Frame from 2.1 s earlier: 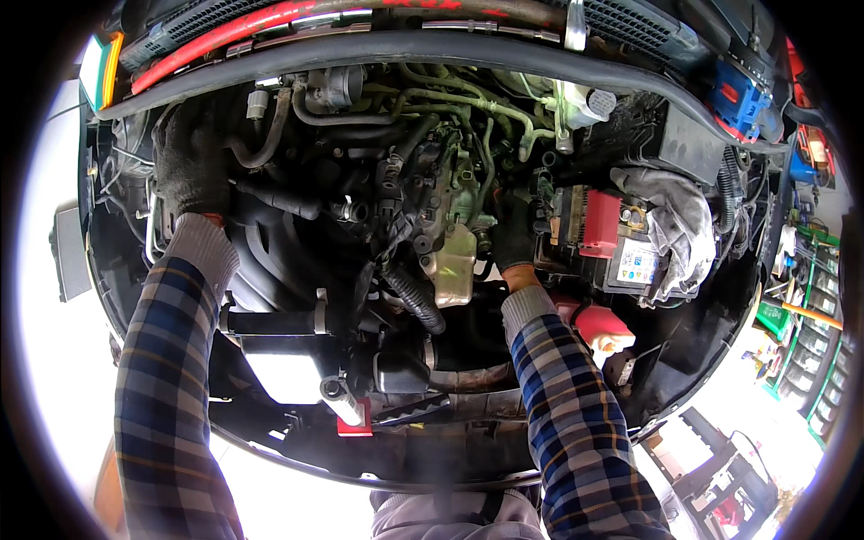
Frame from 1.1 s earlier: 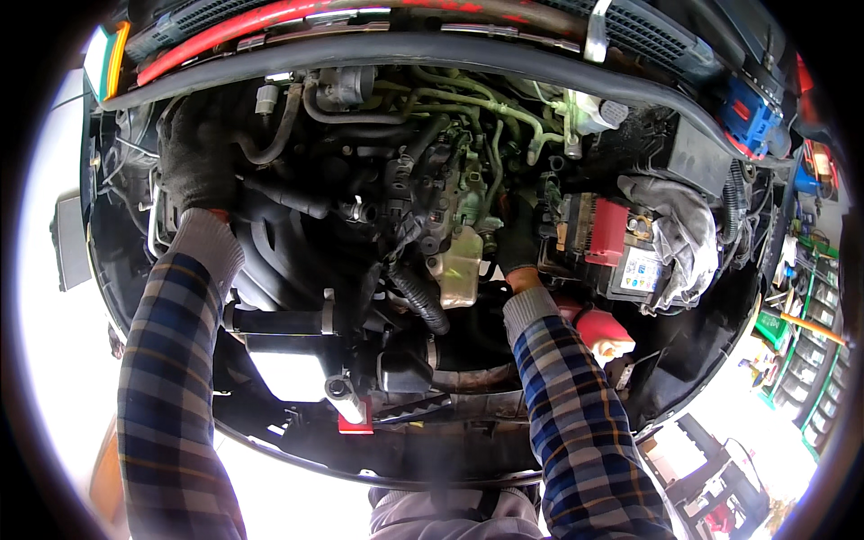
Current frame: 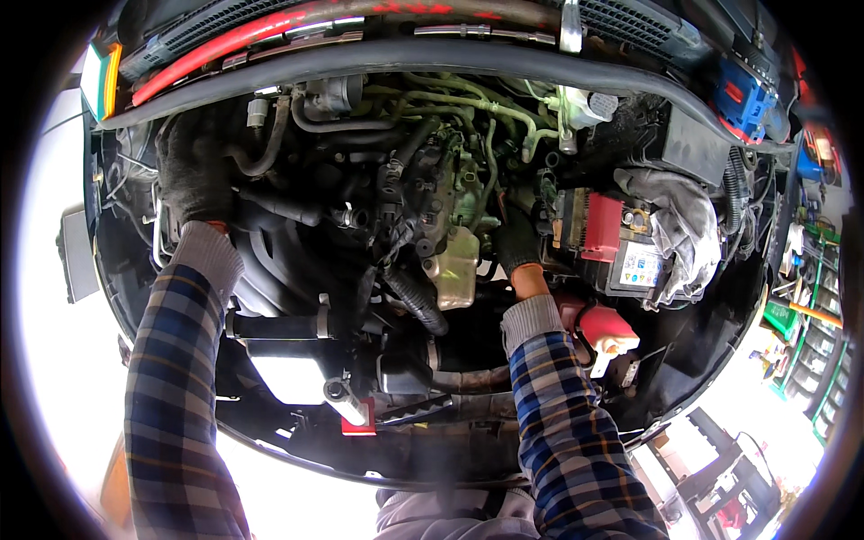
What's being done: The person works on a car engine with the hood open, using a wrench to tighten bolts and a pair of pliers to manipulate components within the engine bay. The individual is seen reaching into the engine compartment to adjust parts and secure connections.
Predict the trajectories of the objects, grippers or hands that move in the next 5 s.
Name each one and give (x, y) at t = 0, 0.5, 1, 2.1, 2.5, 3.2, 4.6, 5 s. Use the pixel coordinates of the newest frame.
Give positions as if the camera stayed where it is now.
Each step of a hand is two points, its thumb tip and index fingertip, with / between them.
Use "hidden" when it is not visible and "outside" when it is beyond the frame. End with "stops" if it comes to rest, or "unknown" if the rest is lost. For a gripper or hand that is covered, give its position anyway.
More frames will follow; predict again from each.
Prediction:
right hand: (501, 223)/(501, 191) (499, 221)/(499, 191) (499, 220)/(500, 189) (495, 226)/(500, 205) (480, 228)/(487, 205) (490, 228)/(490, 202) (489, 227)/(492, 210) (488, 227)/(497, 215)

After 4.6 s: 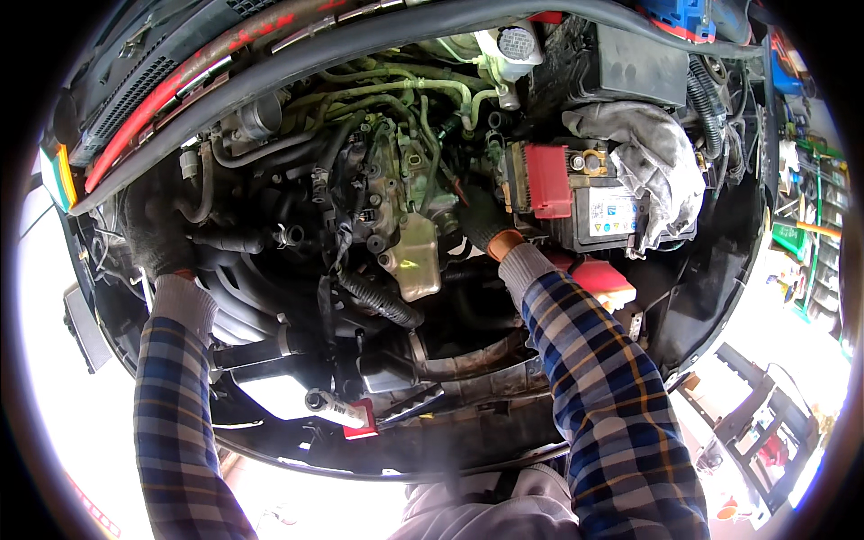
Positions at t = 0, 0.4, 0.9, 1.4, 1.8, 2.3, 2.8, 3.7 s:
long-nose pliers with red and black handles: (456, 186) (462, 185) (483, 209) (508, 305) (478, 198) (484, 222) (608, 370) (588, 374)
left hand: (156, 187)/(152, 168) (156, 189)/(151, 168) (160, 186)/(148, 167) (161, 185)/(153, 166) (156, 190)/(150, 169) (159, 188)/(148, 166) (266, 188)/(280, 163) (402, 117)/(408, 119)
right hand: (456, 205)/(457, 188) (454, 206)/(462, 191) (481, 249)/(486, 230) (522, 354)/(530, 320) (484, 219)/(482, 213) (490, 260)/(483, 263) (608, 389)/(617, 365) (591, 393)/(600, 373)

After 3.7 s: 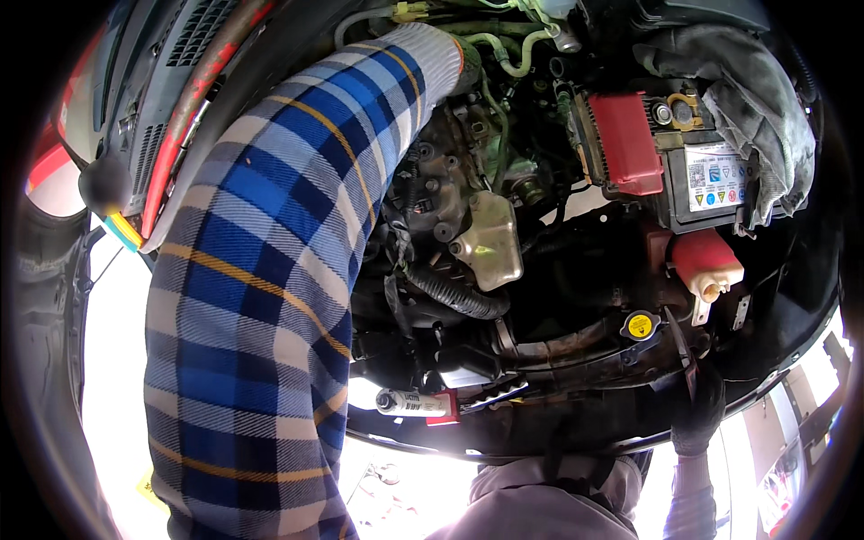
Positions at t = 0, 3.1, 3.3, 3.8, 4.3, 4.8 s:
long-nose pliers with red and black handles: (687, 362) (679, 367) (689, 377) (561, 174) (541, 151) (542, 149)
right hand: (688, 385)/(700, 362) (688, 385)/(695, 364) (688, 389)/(698, 370) (585, 229)/(571, 193) (559, 187)/(548, 153) (556, 185)/(544, 149)

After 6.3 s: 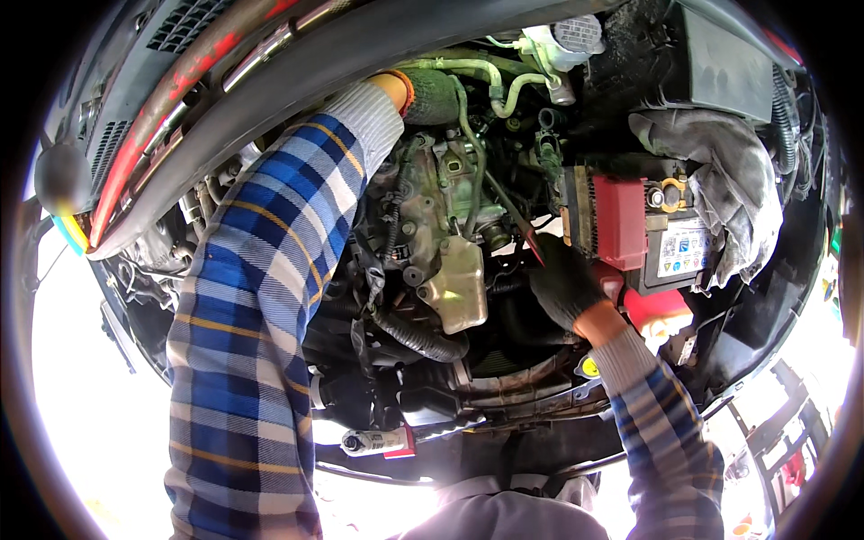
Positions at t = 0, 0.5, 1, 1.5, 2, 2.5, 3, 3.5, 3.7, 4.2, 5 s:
long-nose pliers with red and black handles: (528, 232) (646, 418) (629, 416) (629, 416) hidden outside stops
left hand: (447, 112)/(447, 114) (401, 102)/(413, 95) (250, 249)/(258, 203) (213, 236)/(192, 206) (221, 237)/(191, 198) (218, 249)/(190, 212) (231, 247)/(199, 207) (223, 251)/(199, 220) (231, 245)/(203, 221) (217, 250)/(196, 219) (210, 249)/(191, 212)
right hand: (543, 276)/(539, 243) (640, 432)/(653, 396) (621, 425)/(645, 406) (628, 426)/(641, 412) unknown

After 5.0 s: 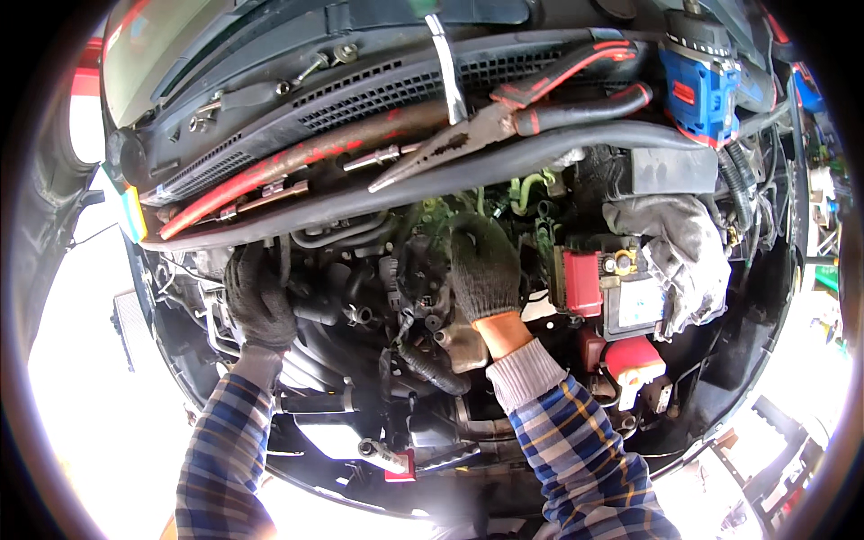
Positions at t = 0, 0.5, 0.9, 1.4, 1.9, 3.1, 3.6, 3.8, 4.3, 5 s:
left hand: (270, 272)/(257, 239) (285, 264)/(267, 229) (275, 276)/(253, 238) (278, 266)/(262, 229) (270, 262)/(258, 226) (269, 253)/(259, 218) (275, 249)/(262, 214) (274, 246)/(262, 212) (278, 250)/(261, 215) (264, 244)/(250, 209)
right hand: (460, 227)/(459, 220) (436, 173)/(441, 161) (441, 180)/(440, 169) (458, 190)/(456, 184) (512, 333)/(514, 318) (591, 482)/(598, 465) (598, 479)/(597, 466) (598, 480)/(596, 468) (593, 480)/(595, 465) (592, 484)/(593, 474)

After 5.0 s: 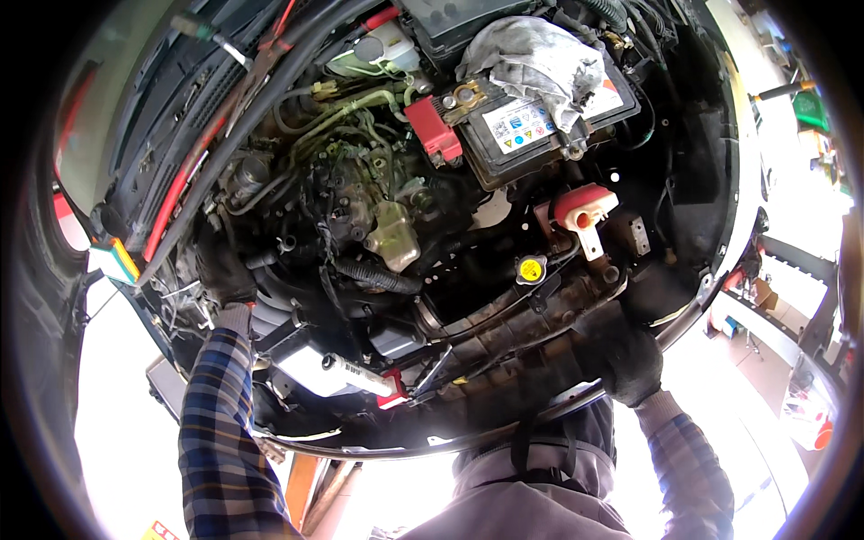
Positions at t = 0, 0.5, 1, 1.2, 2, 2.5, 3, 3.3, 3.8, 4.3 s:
right hand: (606, 360)/(599, 346) (605, 361)/(601, 350) (603, 361)/(601, 343) (607, 358)/(603, 339) (605, 358)/(605, 343) (607, 355)/(607, 336) (616, 339)/(616, 332) (482, 254)/(477, 239) (467, 208)/(447, 195) (474, 207)/(456, 192)

